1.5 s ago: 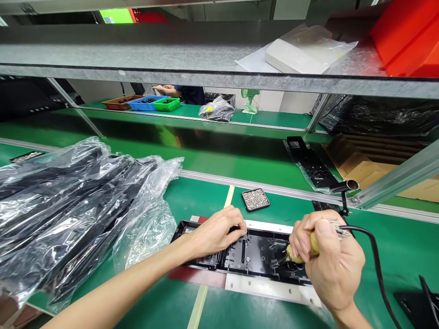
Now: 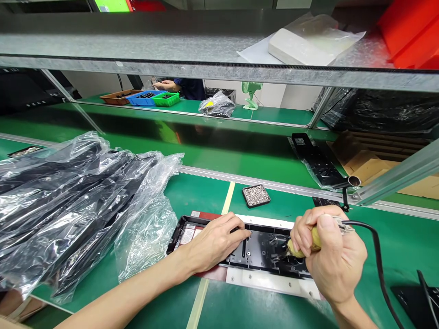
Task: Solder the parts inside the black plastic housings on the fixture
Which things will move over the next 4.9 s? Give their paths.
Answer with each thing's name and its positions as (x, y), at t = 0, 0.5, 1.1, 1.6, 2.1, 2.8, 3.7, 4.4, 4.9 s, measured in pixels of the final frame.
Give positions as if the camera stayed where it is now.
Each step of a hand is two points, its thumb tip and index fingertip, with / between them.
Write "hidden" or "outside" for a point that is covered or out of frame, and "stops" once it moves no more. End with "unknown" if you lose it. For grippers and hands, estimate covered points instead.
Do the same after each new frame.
yellow-handled soldering iron: (302, 243) (301, 244) (299, 246) (297, 246) (294, 246) (296, 247) (294, 248) (296, 248) (301, 252)
left hand: (242, 238)/(251, 236) (245, 238)/(255, 236) (255, 236)/(265, 231) (244, 231)/(252, 225) (245, 234)/(252, 229) stops
right hand: (321, 213)/(311, 226) (321, 216)/(311, 227) (320, 218)/(309, 229) (320, 220)/(311, 230) (321, 220)/(310, 231) (319, 222)/(307, 232) (319, 224)/(307, 233) (337, 229)/(311, 235) (331, 228)/(316, 250)

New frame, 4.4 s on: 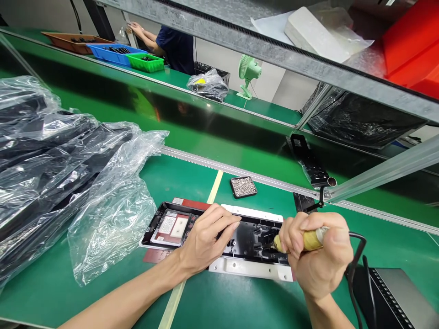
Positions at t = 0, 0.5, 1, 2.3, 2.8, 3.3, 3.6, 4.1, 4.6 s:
yellow-handled soldering iron: (294, 241) (297, 245) (298, 246) (290, 242) (287, 242) stops
right hand: (337, 225)/(309, 230) (329, 224)/(313, 244) (331, 221)/(317, 247) (333, 218)/(318, 250) (331, 219)/(318, 252) (327, 220)/(320, 250) (329, 221)/(323, 252) (330, 221)/(320, 252) (330, 224)/(318, 253)

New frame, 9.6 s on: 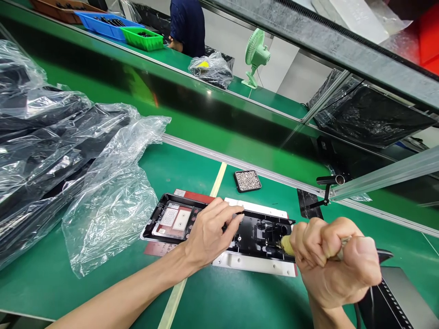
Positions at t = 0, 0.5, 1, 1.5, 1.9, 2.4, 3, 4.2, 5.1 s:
left hand: (239, 217)/(244, 214) (237, 215)/(232, 225) (232, 217)/(232, 224) (233, 214)/(234, 224) (231, 219)/(233, 225) (230, 222)/(232, 229) (227, 223)/(229, 232) stops

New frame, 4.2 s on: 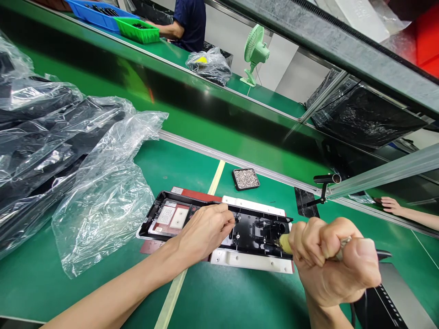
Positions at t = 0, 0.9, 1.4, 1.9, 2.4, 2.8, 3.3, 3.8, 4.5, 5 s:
yellow-handled soldering iron: (298, 245) (297, 244) (298, 244) (298, 245) (299, 245) (303, 246) (304, 247) (304, 247) (305, 248) (314, 246)
right hand: (351, 233)/(331, 262) (353, 233)/(331, 262) (355, 233)/(332, 262) (354, 234)/(331, 262) (354, 238)/(332, 263) (353, 238)/(332, 261) (352, 238)/(330, 262) (354, 238)/(330, 262) (353, 236)/(332, 262) (371, 234)/(345, 262)

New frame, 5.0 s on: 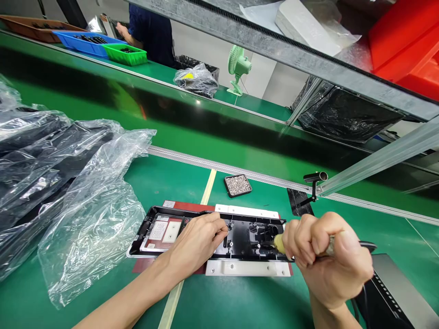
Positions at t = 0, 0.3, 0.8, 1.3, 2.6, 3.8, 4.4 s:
yellow-handled soldering iron: (294, 244) (309, 228) (302, 225) (298, 217) (294, 213) (294, 213) (289, 215)
right hand: (339, 226)/(322, 255) (355, 201)/(338, 231) (339, 196)/(323, 224) (335, 191)/(323, 212) (311, 182)/(297, 207) (302, 186)/(295, 213) (310, 183)/(297, 209)

